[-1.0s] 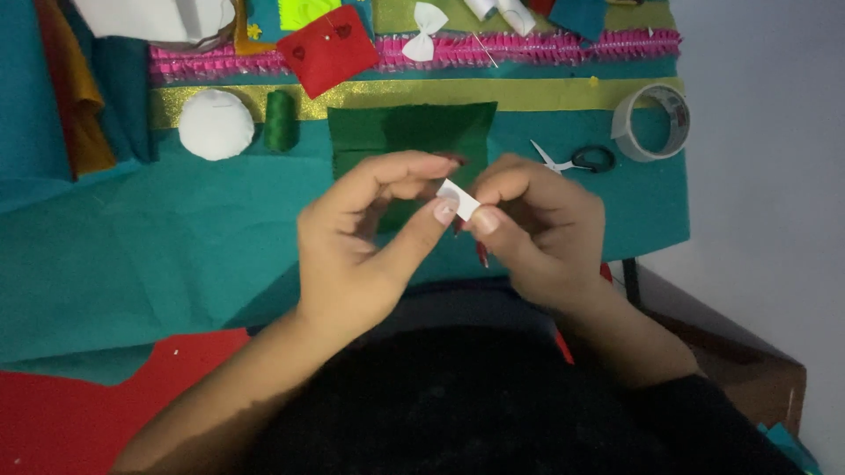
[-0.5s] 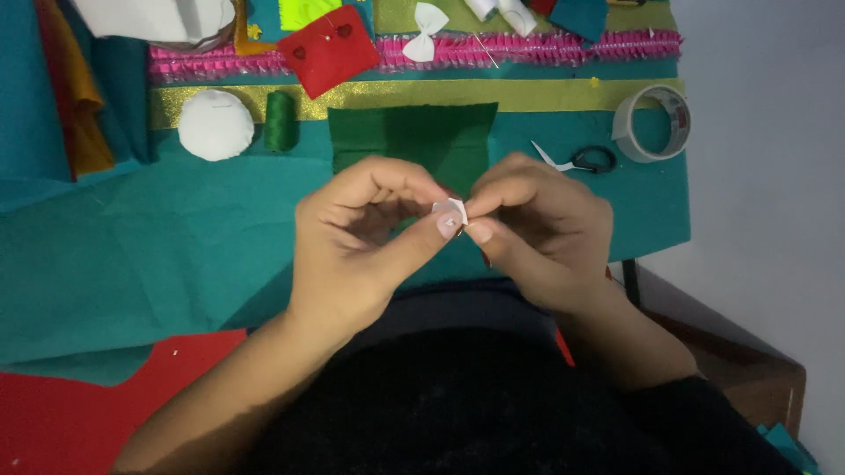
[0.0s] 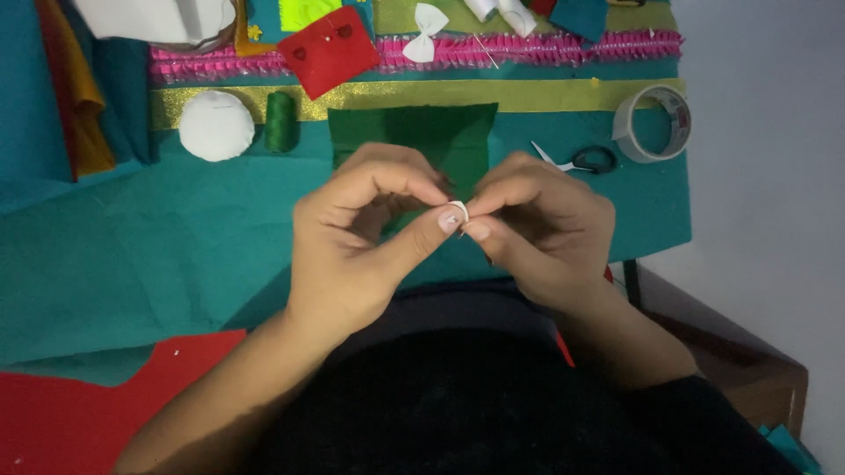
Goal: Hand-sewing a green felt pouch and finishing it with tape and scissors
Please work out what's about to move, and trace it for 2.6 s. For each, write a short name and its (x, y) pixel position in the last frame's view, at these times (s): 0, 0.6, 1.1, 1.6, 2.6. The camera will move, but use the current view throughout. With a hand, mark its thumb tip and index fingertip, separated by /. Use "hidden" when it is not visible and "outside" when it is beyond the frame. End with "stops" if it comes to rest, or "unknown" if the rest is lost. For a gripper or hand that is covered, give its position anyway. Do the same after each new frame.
small white piece of tape: (459, 210) (466, 195) (457, 186) (452, 165) (416, 171)
left hand: (456, 216)/(444, 204) (448, 197)/(461, 191) (445, 180)/(438, 146) (447, 164)/(436, 128) (407, 168)/(392, 140)
right hand: (468, 219)/(468, 212) (472, 198)/(471, 190) (467, 193)/(460, 185) (461, 176)/(459, 170) (421, 174)/(422, 177)

